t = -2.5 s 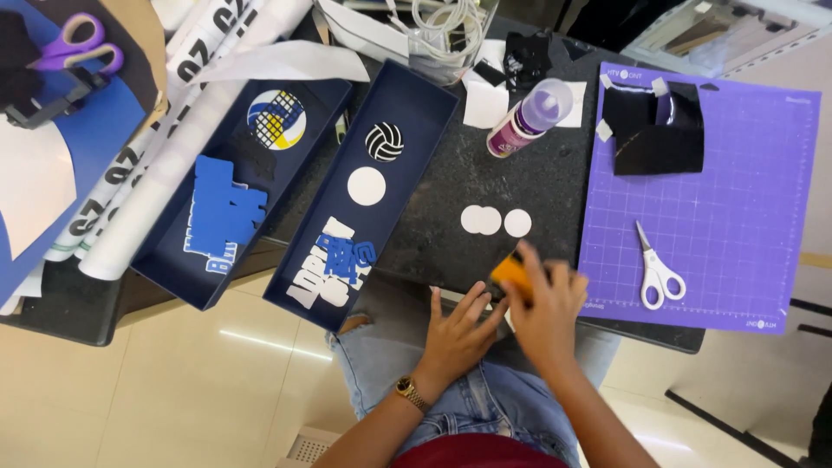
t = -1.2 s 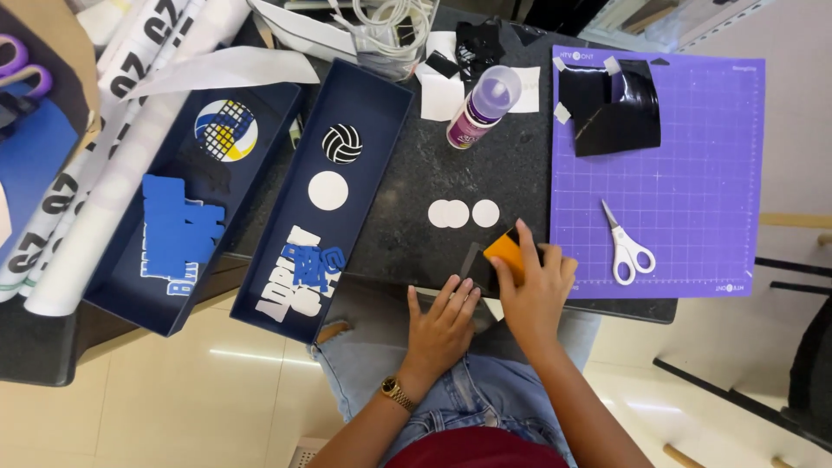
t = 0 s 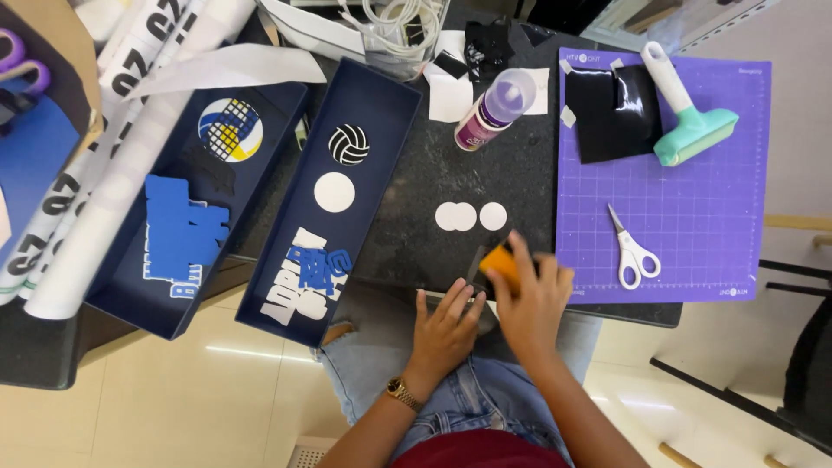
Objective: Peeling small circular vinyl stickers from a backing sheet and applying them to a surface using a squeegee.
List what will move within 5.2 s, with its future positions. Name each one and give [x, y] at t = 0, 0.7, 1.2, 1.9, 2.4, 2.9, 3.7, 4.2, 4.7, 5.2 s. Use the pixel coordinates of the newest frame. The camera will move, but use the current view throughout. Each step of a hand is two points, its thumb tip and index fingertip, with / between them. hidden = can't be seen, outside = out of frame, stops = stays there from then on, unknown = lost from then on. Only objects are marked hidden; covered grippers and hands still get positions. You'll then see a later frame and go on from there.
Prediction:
orange squeegee with black felt edge: [501, 264] [495, 266] [509, 278] [613, 259] [629, 269] stops
clear transfer tape with black volleyball decal: [484, 270] [484, 270] [484, 270] [541, 292] [528, 280] [584, 322] [372, 292] [636, 340] [662, 371] [673, 377]
black excess vinyl piece: hidden hidden hidden [502, 274] [487, 270] [523, 300] [369, 282] [540, 301] [535, 317] [541, 318]
left hand: [473, 315]/[488, 294] [471, 314]/[479, 309] [472, 314]/[479, 305] [512, 303]/[512, 301] [477, 263]/[480, 266] [506, 293]/[511, 298] [345, 287]/[356, 285] [483, 304]/[493, 306] [527, 335]/[537, 336] [537, 341]/[544, 343]
right hand: [488, 275]/[510, 241] [488, 266]/[507, 232] [495, 279]/[517, 247] [592, 265]/[624, 235] [589, 301]/[611, 283] [523, 310]/[535, 308] [515, 92]/[517, 84] [531, 334]/[538, 325] [561, 340]/[566, 333] [563, 335]/[558, 332]

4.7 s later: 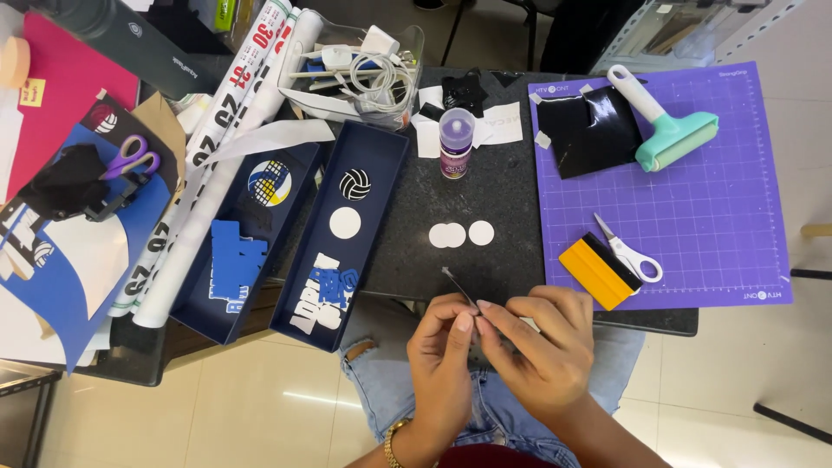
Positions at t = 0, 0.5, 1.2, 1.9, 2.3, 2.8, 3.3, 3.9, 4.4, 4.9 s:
clear transfer tape with black volleyball decal: [460, 290] [464, 290] [488, 288] [483, 292] [480, 292] [474, 295] [469, 294] [463, 283] [409, 263] [405, 260]
black excess vinyl piece: [465, 296] [469, 297] [493, 289] [492, 291] [497, 295] [504, 295] [520, 291] [524, 279] [519, 156] [468, 96]
left hand: [465, 315]/[477, 316] [464, 315]/[476, 319] [449, 301]/[461, 311] [444, 296]/[454, 312] [440, 295]/[453, 309] [436, 294]/[447, 310] [428, 295]/[440, 306] [422, 290]/[437, 298] [377, 272]/[390, 273] [373, 269]/[384, 272]
right hand: [481, 312]/[483, 306] [488, 310]/[485, 308] [512, 295]/[506, 298] [523, 293]/[516, 297] [531, 291]/[527, 297] [543, 287]/[539, 289] [551, 284]/[548, 284] [559, 280]/[554, 276] [544, 157]/[538, 156] [471, 103]/[488, 91]

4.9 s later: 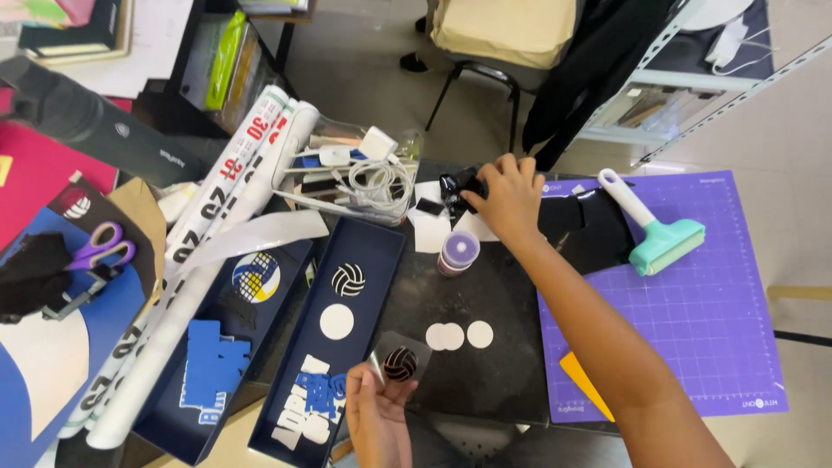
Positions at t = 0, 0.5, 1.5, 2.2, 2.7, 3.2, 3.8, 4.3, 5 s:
clear transfer tape with black volleyball decal: [399, 363] [409, 368] [526, 436] [600, 397] [559, 409] [524, 426] [588, 444] [590, 456] [592, 450]
small white circle cutout: [480, 334] [480, 334] [480, 334] [488, 340] [497, 388] [493, 381] [518, 445] outside [522, 465]
left hand: [365, 375]/[378, 378] [379, 386]/[390, 382] [517, 466]/outside [508, 401]/[489, 342] [496, 426]/[488, 384] [478, 405]/[479, 385] [509, 449]/[504, 437] outside outside
right hand: [465, 195]/[482, 184] [485, 192]/[486, 184] [539, 417]/[534, 418] [632, 411]/[633, 412] [582, 423]/[586, 421] [545, 434]/[547, 436] [622, 451]/[620, 446] [624, 464]/[622, 461] [626, 458]/[625, 452]

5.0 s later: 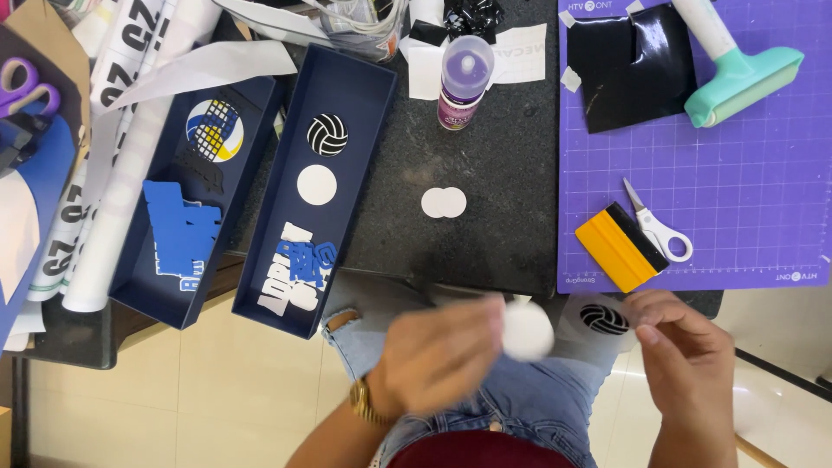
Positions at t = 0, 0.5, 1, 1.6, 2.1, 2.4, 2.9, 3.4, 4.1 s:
clear transfer tape with black volleyball decal: [602, 320] [629, 295] [612, 297] [515, 275] [507, 257] [504, 256] stops
small white circle cutout: [525, 330] [498, 242] [499, 258] stops
left hand: [499, 341]/[495, 339] [479, 254]/[485, 254] [495, 292]/[502, 265] [494, 282]/[493, 280] [490, 262]/[484, 262] [484, 260]/[473, 251] [487, 258]/[472, 240] stops
right hand: [640, 327]/[640, 321] [665, 308]/[666, 305] [644, 310]/[646, 301] [536, 281]/[542, 284] [528, 250]/[538, 258] [523, 248]/[532, 256] stops

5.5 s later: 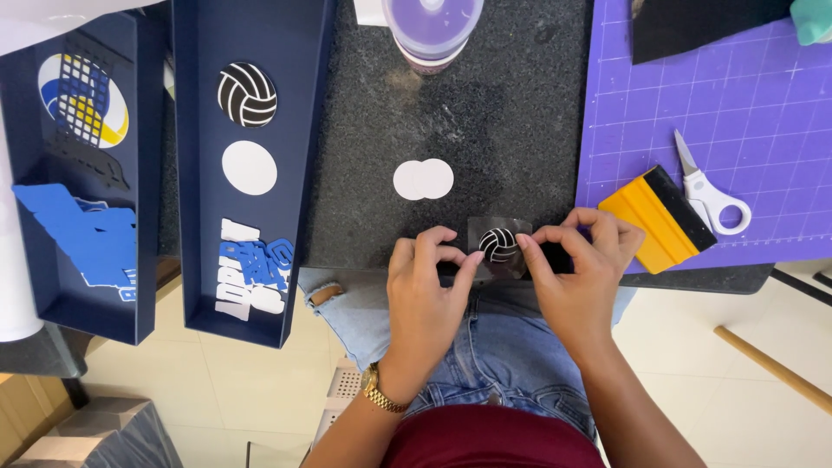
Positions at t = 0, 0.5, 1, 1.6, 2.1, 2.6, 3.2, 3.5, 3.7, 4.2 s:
clear transfer tape with black volleyball decal: [499, 246] [507, 254] [511, 277] [503, 259] [516, 268] [503, 244] [504, 247] [499, 238] stops
left hand: [477, 256]/[456, 237] [485, 263]/[464, 243] [489, 282]/[482, 273] [476, 259]/[477, 262] [486, 266]/[490, 264] [476, 242]/[481, 239] [473, 248]/[471, 254] [471, 238]/[465, 250] stops
right hand: [522, 232]/[534, 242] [530, 246]/[542, 256] [529, 264]/[539, 272] [523, 237]/[527, 247] [538, 244]/[543, 256] [529, 222]/[531, 239] [529, 234]/[544, 243] [523, 224]/[537, 234] stops

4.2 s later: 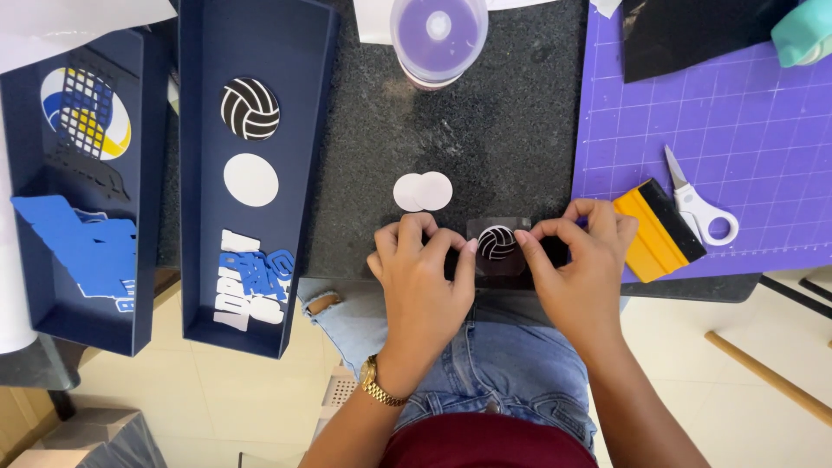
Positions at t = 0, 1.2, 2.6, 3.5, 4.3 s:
orange squeegee with black felt edge: [659, 230] [659, 230] [659, 230] [659, 230] [638, 229]
right hand: [519, 232]/[533, 241] [519, 230]/[535, 241] [519, 228]/[535, 239] [524, 228]/[546, 234] [617, 234]/[673, 210]

